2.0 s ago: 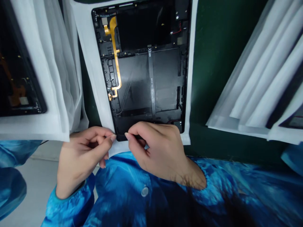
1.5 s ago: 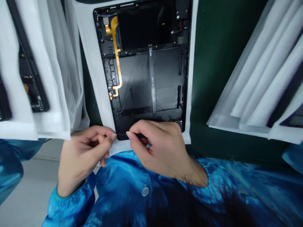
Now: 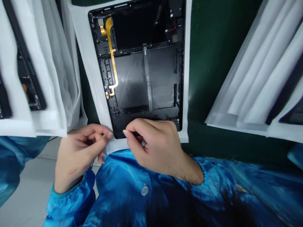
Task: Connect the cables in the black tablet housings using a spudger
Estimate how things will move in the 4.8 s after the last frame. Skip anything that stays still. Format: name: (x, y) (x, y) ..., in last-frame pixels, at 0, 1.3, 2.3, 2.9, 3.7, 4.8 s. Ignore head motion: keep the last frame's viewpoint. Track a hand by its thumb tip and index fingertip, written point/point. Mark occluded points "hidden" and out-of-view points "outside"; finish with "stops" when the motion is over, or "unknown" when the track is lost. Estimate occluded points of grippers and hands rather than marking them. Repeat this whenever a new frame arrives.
black tablet housing on white foam sheet: (140, 67) (139, 67) (134, 69) (134, 68) (134, 67) (135, 70)
right hand: (130, 129)/(130, 138) (128, 130)/(131, 139) (121, 131)/(130, 137) (118, 130)/(128, 135) (122, 130)/(126, 138) (123, 132)/(126, 134)

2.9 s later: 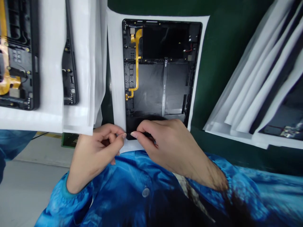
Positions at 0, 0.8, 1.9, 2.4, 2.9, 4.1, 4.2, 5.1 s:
black spudger: (151, 138) hidden hidden (169, 151) (148, 141) (171, 151) (168, 155) (156, 137)
left hand: (126, 134)/(125, 139) (124, 135)/(124, 140) (125, 136)/(125, 140) (126, 137)/(122, 140) (129, 142)/(141, 136) (133, 139)/(147, 132) (135, 139)/(147, 133) (137, 141)/(140, 134)
right hand: (134, 132)/(142, 137) (138, 131)/(142, 139) (138, 134)/(139, 136) (158, 147)/(160, 147) (149, 144)/(153, 154) (161, 145)/(165, 149) (153, 147)/(157, 150) (141, 132)/(143, 135)

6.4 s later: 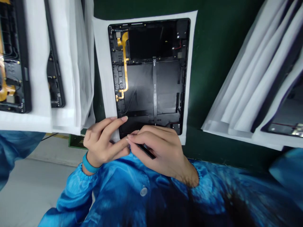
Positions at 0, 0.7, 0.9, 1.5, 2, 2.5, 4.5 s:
black spudger: (144, 149) (153, 144) (159, 143) (168, 143) (166, 153) (148, 158) hidden
left hand: (132, 143)/(131, 137) (124, 143)/(127, 138) (123, 140)/(127, 137) (123, 141)/(135, 134) (129, 146)/(139, 131) (126, 140)/(140, 131) (114, 136)/(131, 129)
right hand: (131, 140)/(133, 147) (139, 134)/(144, 143) (144, 133)/(148, 141) (150, 135)/(152, 138) (148, 141)/(154, 145) (141, 143)/(147, 156) (240, 125)/(208, 138)

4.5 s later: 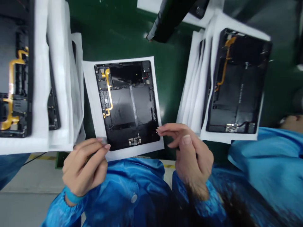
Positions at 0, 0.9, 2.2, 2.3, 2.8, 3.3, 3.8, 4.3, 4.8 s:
black tablet housing on white foam sheet: (128, 104) (130, 116) hidden hidden hidden hidden hidden hidden hidden
black tablet housing on white foam sheet: (9, 69) (9, 69) (9, 69) (9, 69) (9, 69) (9, 69) (11, 78) hidden (124, 122)
left hand: (102, 150)/(116, 143) (101, 142)/(110, 127) (100, 146)/(90, 129) (99, 148)/(92, 130) (91, 156)/(89, 137) (90, 155)/(92, 139) (89, 158)/(93, 142) (91, 156)/(94, 141) (109, 161)/(111, 137)
right hand: (180, 136)/(166, 145) (158, 105)/(159, 113) (293, 94)/(287, 74) (141, 150)/(138, 124) outside/(23, 93) outside unknown

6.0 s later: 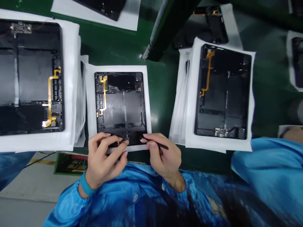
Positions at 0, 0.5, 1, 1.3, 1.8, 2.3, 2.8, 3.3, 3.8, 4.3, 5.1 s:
black spudger: (157, 143) (150, 138) (152, 136) (152, 139) (147, 152) (148, 148) (150, 149) (152, 150) (156, 146) (158, 142) (158, 132)
left hand: (122, 149)/(127, 144) (124, 144)/(131, 138) (126, 144)/(131, 136) (127, 144)/(134, 135) (127, 143)/(135, 132) (126, 143)/(131, 133) (126, 144)/(134, 136) (127, 144)/(136, 134) (127, 144)/(138, 133) (128, 143)/(138, 132) (125, 145)/(132, 139)
right hand: (149, 142)/(143, 137) (143, 137)/(138, 133) (147, 135)/(140, 132) (146, 138)/(139, 132) (148, 147)/(140, 135) (147, 146)/(142, 132) (147, 146)/(142, 133) (146, 146)/(139, 137) (149, 142)/(143, 135) (150, 139)/(144, 133) (150, 130)/(145, 130)

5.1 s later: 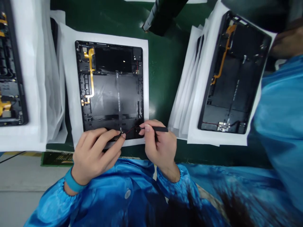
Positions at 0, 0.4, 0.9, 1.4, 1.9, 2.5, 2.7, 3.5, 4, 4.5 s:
black spudger: (156, 129) (156, 129) (154, 137) (146, 138) (149, 136) (147, 136) (152, 133) (162, 130) (160, 135) (158, 134)
left hand: (115, 142)/(124, 137) (115, 142)/(123, 137) (116, 142)/(123, 137) (115, 142)/(122, 137) (116, 142)/(123, 137) (118, 142)/(123, 136) (118, 142)/(123, 136) (118, 140)/(123, 137) (122, 142)/(120, 135) (124, 142)/(122, 135)
right hand: (146, 125)/(140, 126) (146, 127)/(140, 127) (142, 134)/(135, 133) (136, 135)/(129, 135) (139, 133)/(133, 132) (137, 133)/(131, 133) (141, 130)/(135, 129) (151, 127)/(145, 126) (148, 131)/(143, 127) (149, 130)/(143, 126)

